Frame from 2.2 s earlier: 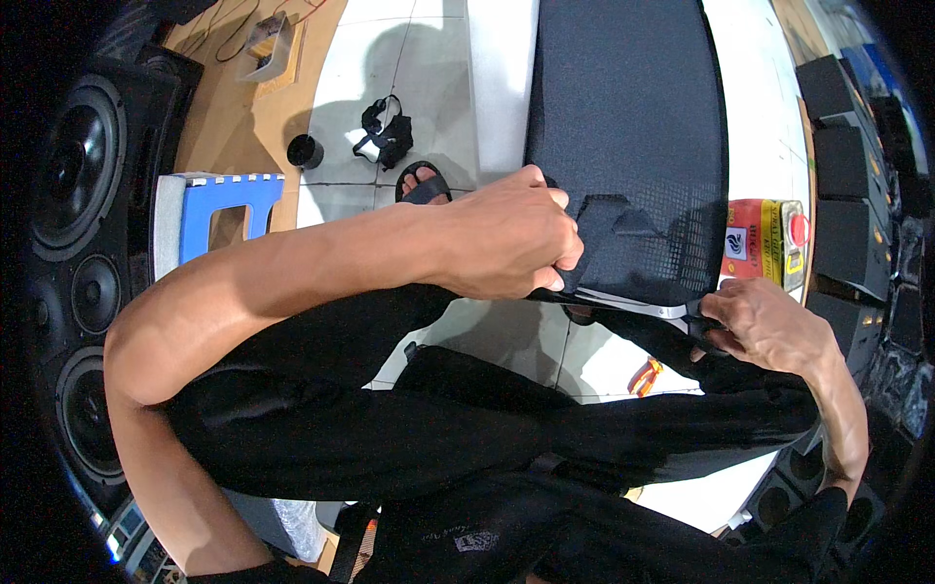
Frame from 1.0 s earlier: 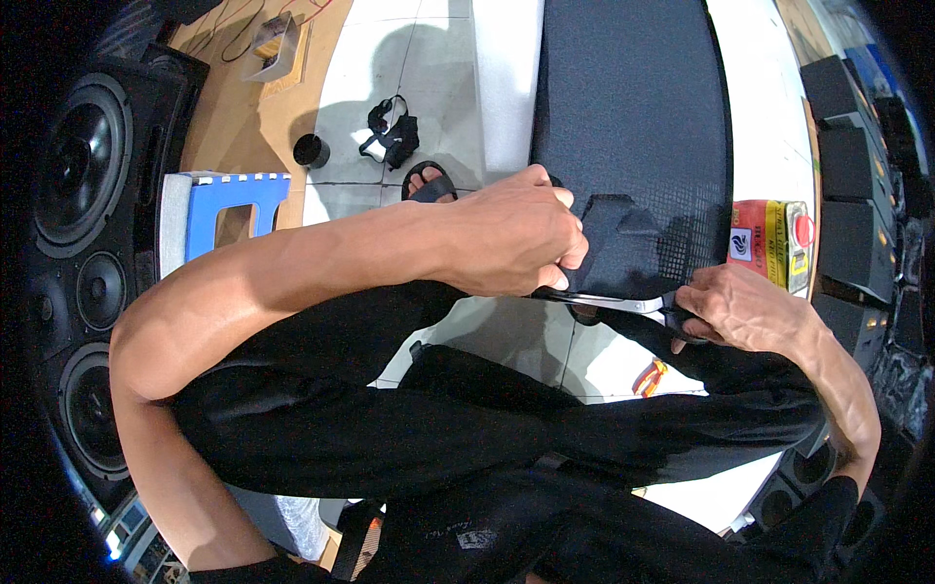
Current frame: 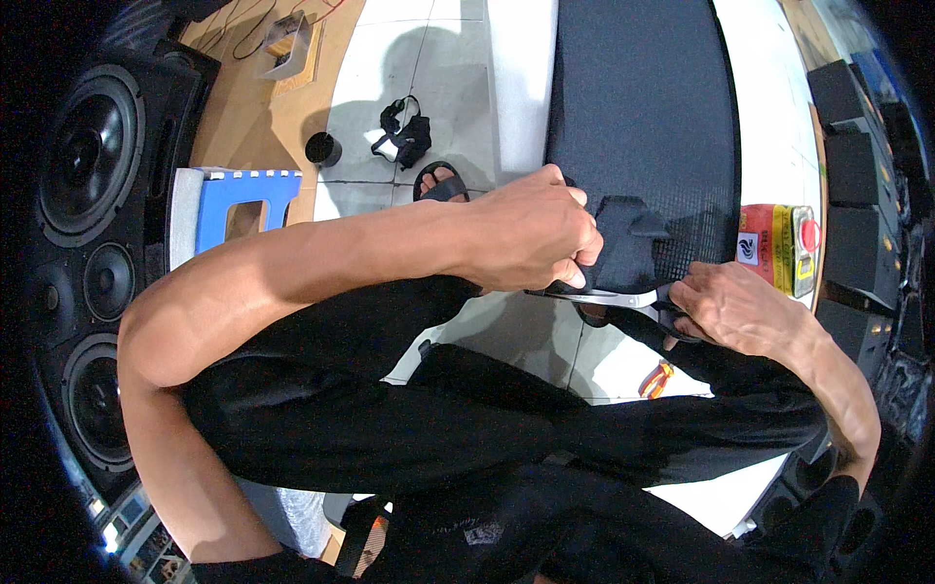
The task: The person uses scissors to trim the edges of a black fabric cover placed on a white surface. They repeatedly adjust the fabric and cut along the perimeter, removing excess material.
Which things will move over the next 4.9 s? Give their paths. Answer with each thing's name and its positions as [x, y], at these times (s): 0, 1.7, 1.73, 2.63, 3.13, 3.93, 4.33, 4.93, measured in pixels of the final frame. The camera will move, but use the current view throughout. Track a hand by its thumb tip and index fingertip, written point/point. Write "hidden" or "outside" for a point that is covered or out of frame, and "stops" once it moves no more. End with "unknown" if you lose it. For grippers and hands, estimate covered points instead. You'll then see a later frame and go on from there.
black-handled scissors: [641, 299] [635, 296] [635, 296] [791, 288] [818, 296] [809, 290] [809, 289] [757, 280]
black fabric-covered grille panel: [644, 121] [645, 119] [646, 119] [674, 126] [660, 116] [659, 105] [675, 105] [651, 101]
left hand: [574, 281]/[561, 269] [601, 273]/[591, 257] [603, 273]/[592, 256] [607, 312]/[627, 285] [659, 346]/[690, 294] [663, 342]/[688, 299] [610, 332]/[640, 295] [543, 41]/[509, 45]
right hand: [678, 328]/[689, 304] [671, 323]/[685, 306] [671, 324]/[686, 306] [766, 322]/[775, 323] [778, 330]/[789, 336] [777, 327]/[781, 339] [778, 326]/[777, 337] [715, 302]/[722, 302]

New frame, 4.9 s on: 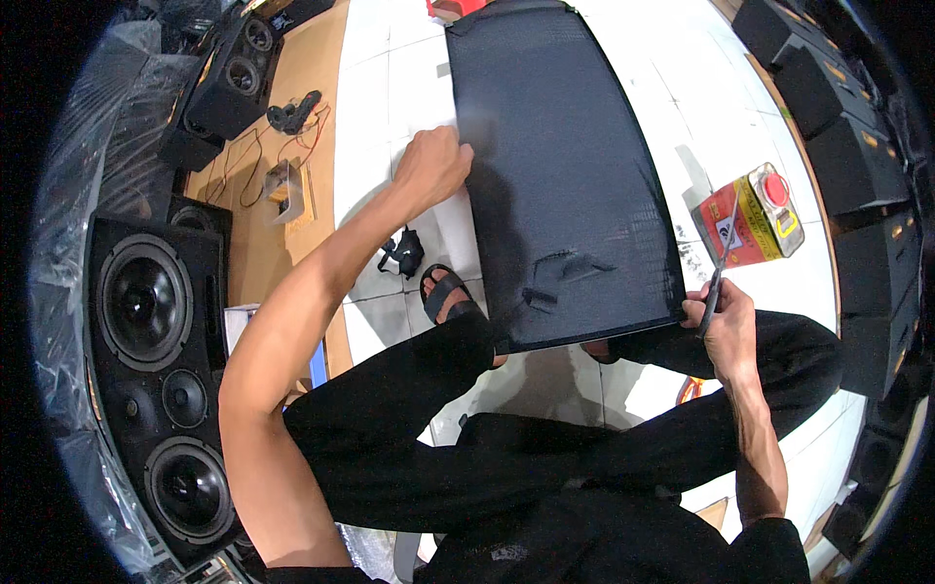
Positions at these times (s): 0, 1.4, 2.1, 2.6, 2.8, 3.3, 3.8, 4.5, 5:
black-handled scissors: [722, 266] [686, 392] [695, 381] [683, 393] [675, 375] [659, 353] [653, 344] [682, 357] [716, 290]
black fabric-covered grille panel: [561, 161] [545, 199] [538, 200] [545, 208] [545, 201] [542, 202] [543, 202] [538, 202] [535, 194]
left hand: [466, 146]/[445, 159] [568, 346]/[561, 345] [584, 365]/[570, 347] [593, 339]/[581, 335] [599, 340]/[585, 334] [603, 344]/[587, 337] [602, 341]/[587, 334] [598, 343]/[588, 331] [519, 334]/[521, 307]
right hand: [687, 303]/[696, 301] [709, 422]/[712, 394] [728, 409]/[727, 398] [715, 417]/[725, 405] [711, 397]/[721, 383] [703, 347]/[708, 343] [695, 341]/[692, 326] [721, 363]/[726, 349] [685, 304]/[675, 315]

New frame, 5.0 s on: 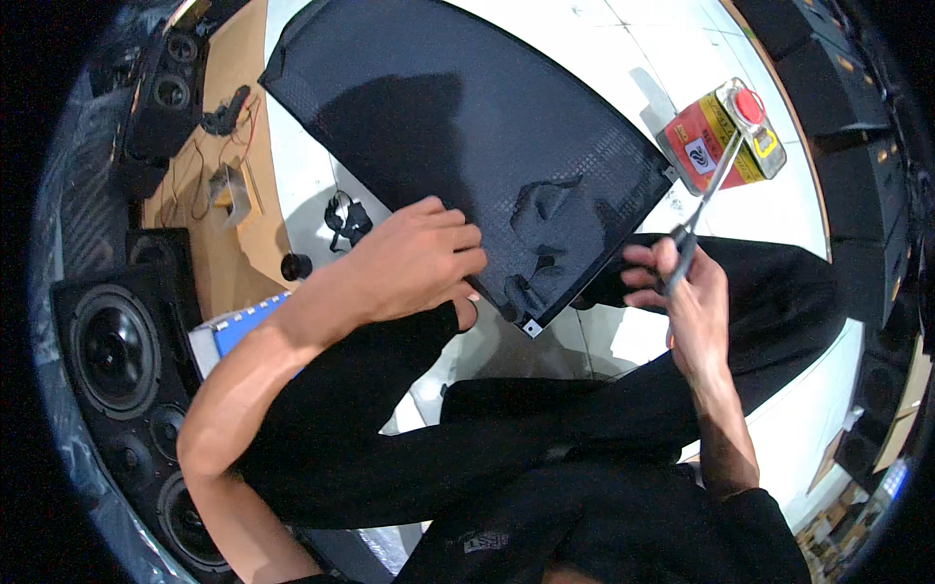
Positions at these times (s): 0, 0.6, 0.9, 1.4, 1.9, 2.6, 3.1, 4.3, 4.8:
black-handled scissors: [692, 222] [626, 125] [670, 148] [686, 363] [667, 363] [658, 361] [668, 353] [673, 329] [662, 307]
black fabric-covered grille panel: [460, 139] [425, 156] [427, 159] stops
left hand: [469, 300]/[465, 269] [506, 302]/[489, 288] [552, 319]/[545, 295] [560, 298]/[551, 290] [562, 292]/[556, 287] [563, 289]/[557, 285] [567, 292]/[560, 283] [582, 281]/[557, 270] [581, 283]/[559, 273]
right hand: [657, 242]/[648, 254] [601, 169]/[620, 179] [643, 192]/[657, 210] [719, 403]/[727, 379] [699, 399]/[716, 389] [690, 401]/[714, 394] [706, 393]/[717, 381] [715, 369]/[735, 353] [718, 342]/[740, 327]

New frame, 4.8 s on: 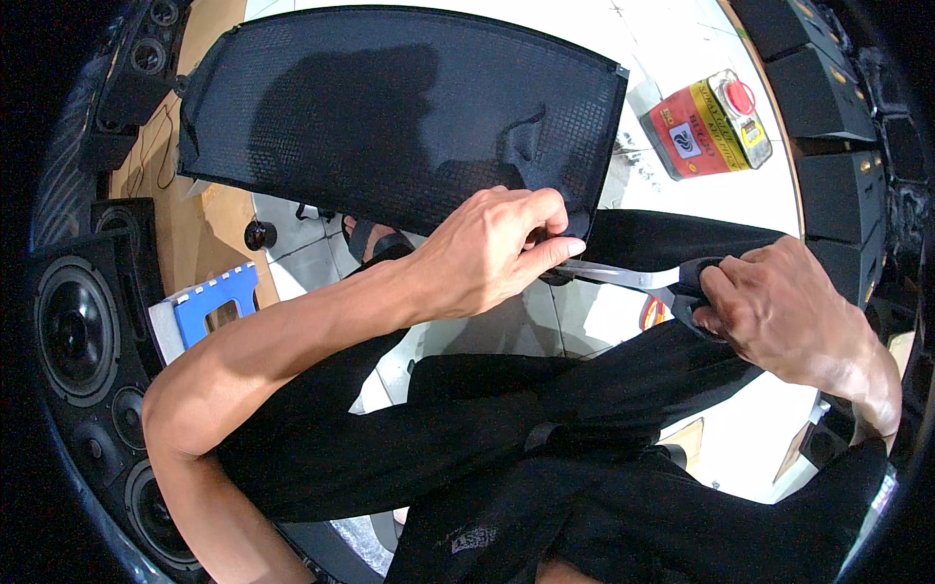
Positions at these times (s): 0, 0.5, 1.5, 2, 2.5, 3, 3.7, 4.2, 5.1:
black-handled scissors: [652, 280] [648, 274] [670, 292] [657, 320] [639, 315] [635, 312] [639, 309] [637, 305] [568, 274]
black fabric-covered grille panel: [409, 118] [418, 116] [412, 117] [423, 117] [418, 118] [414, 118] [418, 115] [411, 116] [389, 104]
left hand: [568, 251]/[544, 240] [569, 248]/[546, 235] [554, 222]/[524, 214] [527, 261]/[513, 254] [528, 255]/[518, 252] [527, 256]/[518, 254] [531, 251]/[527, 249] [533, 261]/[526, 249] [520, 258]/[520, 244]
right hand: [709, 319]/[731, 305] [716, 286]/[731, 290] [718, 339]/[733, 311] [703, 361]/[726, 333] [680, 357]/[709, 351] [671, 361]/[701, 351] [694, 361]/[712, 345] [696, 364]/[706, 344] [643, 312]/[642, 304]

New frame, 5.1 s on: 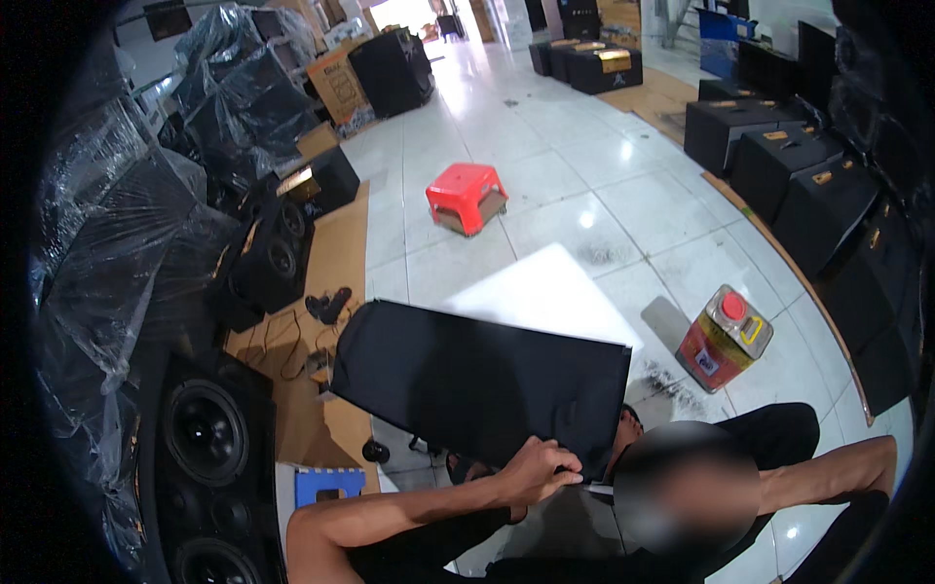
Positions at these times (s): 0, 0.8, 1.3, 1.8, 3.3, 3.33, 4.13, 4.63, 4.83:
black-handled scissors: [602, 491] [650, 476] [641, 508] [649, 509] [642, 499] [641, 499] [623, 497] stops
black fabric-covered grille panel: [479, 387] [458, 388] [482, 393] stops
left hand: [567, 484]/[567, 475] [558, 468]/[554, 462] [566, 482]/[558, 475] stops
right hand: [662, 505]/[662, 499] [673, 514]/[696, 494] [667, 531]/[686, 521] [673, 530]/[686, 524] [666, 510]/[664, 518] [664, 510]/[664, 518] [648, 512]/[664, 503] [661, 504]/[665, 495] [656, 504]/[662, 493]

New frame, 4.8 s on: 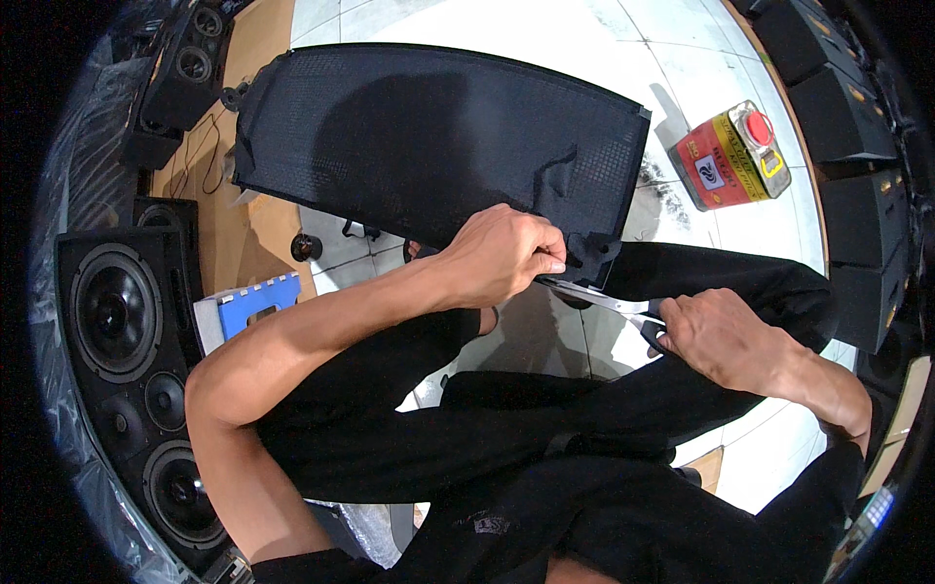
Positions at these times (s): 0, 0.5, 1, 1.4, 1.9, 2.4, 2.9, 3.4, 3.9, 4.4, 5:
black-handled scissors: [627, 308] [614, 300] [648, 318] [728, 255] [712, 252] [699, 251] [692, 240] [714, 243] [708, 240] [711, 238] [724, 262]
black fabric-covered grille panel: [446, 150] [448, 151] [450, 152] [473, 150] [474, 152] [446, 153] [434, 143] [461, 148] [472, 145] [473, 147] [458, 161]
left hand: [556, 264]/[551, 262] [557, 266]/[550, 264] [546, 246]/[537, 241] [559, 309]/[563, 284] [540, 310]/[544, 287] [551, 318]/[558, 294] [556, 300]/[560, 292] [561, 303]/[565, 293] [560, 311]/[585, 247] [558, 281]/[595, 223] [573, 285]/[640, 218]
right hand: [669, 337]/[678, 324] [659, 326]/[666, 317] [680, 355]/[697, 336] [706, 303]/[729, 303] [696, 304]/[727, 295] [694, 304]/[722, 299] [699, 297]/[718, 294] [702, 295]/[725, 295] [695, 293]/[729, 295] [697, 291]/[730, 292] [703, 320]/[717, 324]

